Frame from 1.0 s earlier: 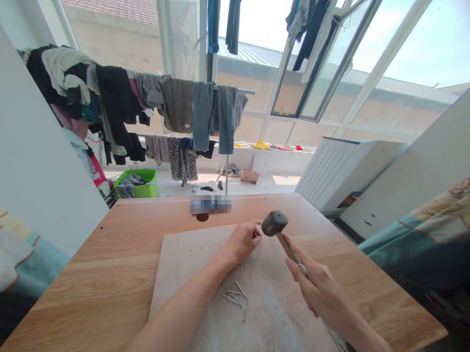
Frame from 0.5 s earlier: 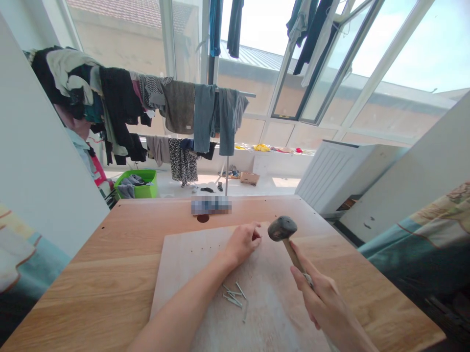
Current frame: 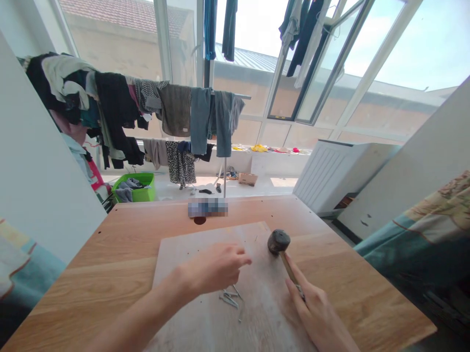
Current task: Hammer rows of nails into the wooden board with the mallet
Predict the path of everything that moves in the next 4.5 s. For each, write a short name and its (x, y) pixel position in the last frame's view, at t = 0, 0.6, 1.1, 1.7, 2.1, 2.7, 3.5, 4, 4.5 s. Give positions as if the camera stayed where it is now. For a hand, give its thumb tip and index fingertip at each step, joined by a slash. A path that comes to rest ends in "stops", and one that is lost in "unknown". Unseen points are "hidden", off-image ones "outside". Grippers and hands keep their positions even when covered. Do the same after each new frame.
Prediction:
black rubber mallet: (289, 271) (291, 271) (291, 270) (284, 259) (267, 259) (286, 279) (284, 277) (284, 278) (276, 268)
steel nail: hidden (241, 245) (247, 234) (246, 237) (245, 239) (246, 239) hidden hidden hidden
steel nail: hidden hidden hidden hidden hidden hidden (243, 275) (236, 239) (236, 240)
left hand: (237, 271)/(249, 269) (233, 256)/(243, 255) (238, 239)/(244, 246) (244, 241)/(249, 234) (243, 241)/(249, 237) (245, 251)/(246, 241) (245, 282)/(250, 280) (235, 240)/(238, 240) (234, 244)/(239, 235)
right hand: (290, 277)/(285, 252) (290, 275)/(285, 253) (291, 274)/(287, 251) (283, 268)/(279, 245) (267, 265)/(260, 240) (286, 284)/(282, 256) (285, 283)/(281, 254) (285, 283)/(281, 255) (275, 275)/(275, 249)

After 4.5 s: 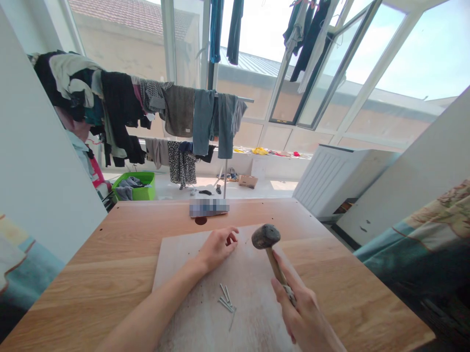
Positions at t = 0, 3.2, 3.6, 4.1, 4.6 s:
black rubber mallet: (277, 270) (277, 285) (256, 263) (249, 270) (263, 292)
left hand: (234, 245)/(239, 236) (224, 247)/(230, 240) (223, 247)/(231, 235) (224, 246)/(227, 230) (229, 314)/(225, 304)
right hand: (276, 277)/(276, 252) (278, 298)/(269, 272) (253, 272)/(253, 246) (248, 279)/(247, 252) (264, 303)/(260, 276)

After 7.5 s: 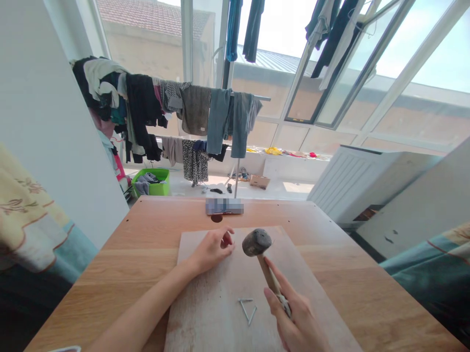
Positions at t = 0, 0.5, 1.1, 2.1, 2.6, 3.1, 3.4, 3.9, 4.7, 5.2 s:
black rubber mallet: (265, 277) (274, 286) (275, 287) (275, 286) (256, 265) (247, 271) (271, 292) (272, 291) (272, 291) (259, 283)
steel nail: hidden (247, 305) (221, 244) stops
steel nail: hidden hidden (242, 308) (242, 308) (242, 308) (242, 308) (242, 308) (237, 289) (216, 245) (216, 245)
left hand: (232, 247)/(234, 238) (242, 312)/(240, 310) (218, 247)/(223, 254) (223, 247)/(229, 240) (225, 248)/(229, 239) (224, 249)/(230, 237) (226, 254)/(224, 244) (226, 294)/(228, 295) (215, 249)/(220, 253) (217, 250)/(221, 243)

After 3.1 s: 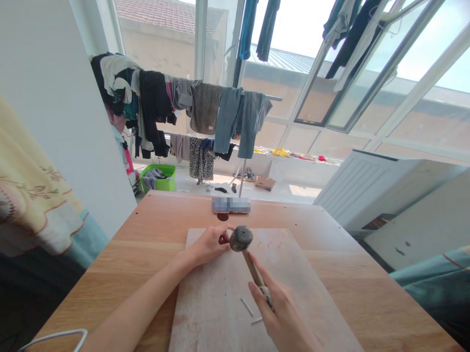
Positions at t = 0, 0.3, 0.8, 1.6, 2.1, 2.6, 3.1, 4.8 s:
black rubber mallet: (254, 271) (277, 294) (277, 292) (277, 293) (265, 284) (241, 269) (280, 295) hidden
steel nail: (247, 307) (247, 307) (243, 288) (223, 243) (223, 242) (221, 244) hidden (298, 241)
steel nail: (257, 321) (257, 321) (257, 321) (257, 321) (257, 321) (257, 321) (257, 321) (211, 244)
left hand: (230, 247)/(236, 236) (233, 252)/(231, 242) (232, 292)/(233, 293) (221, 246)/(226, 251) (223, 248)/(227, 241) (227, 248)/(228, 240) (233, 248)/(228, 240) (211, 246)/(214, 244)
right hand: (254, 283)/(249, 254) (279, 309)/(273, 279) (280, 304)/(276, 276) (280, 304)/(275, 276) (267, 298)/(263, 269) (240, 279)/(235, 249) (282, 313)/(275, 281) unknown

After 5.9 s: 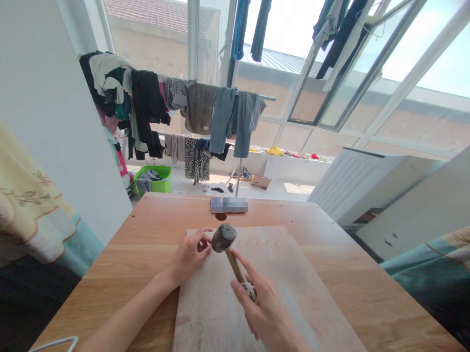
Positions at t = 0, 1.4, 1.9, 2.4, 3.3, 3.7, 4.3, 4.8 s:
black rubber mallet: (237, 270) (288, 296) stops
pale wooden board: (251, 291) (339, 294) (327, 292) (250, 289) (246, 286) stops
steel nail: (210, 244) (286, 237) (286, 237) (286, 237) (216, 239) hidden hidden hidden
left hand: (210, 245)/(215, 234) outside/(304, 303) (296, 331)/(299, 302) (180, 326)/(188, 299) (221, 239)/(221, 239) (230, 239)/(231, 239) (241, 249)/(241, 232) (167, 332)/(172, 302)

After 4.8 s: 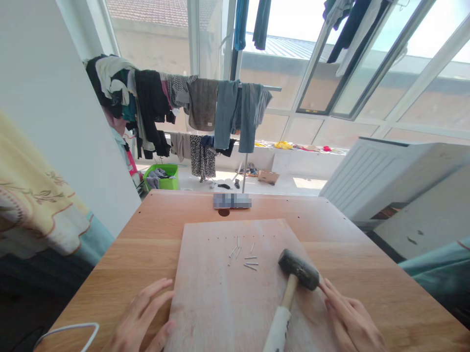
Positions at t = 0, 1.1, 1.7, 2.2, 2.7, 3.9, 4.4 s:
black rubber mallet: (289, 294) (289, 294) (308, 309) (346, 304) (333, 301) (322, 274) (319, 271)
pale wooden board: (246, 285) hidden (263, 291) stops
steel nail: hidden hidden (262, 261) (280, 252) (286, 240) stops

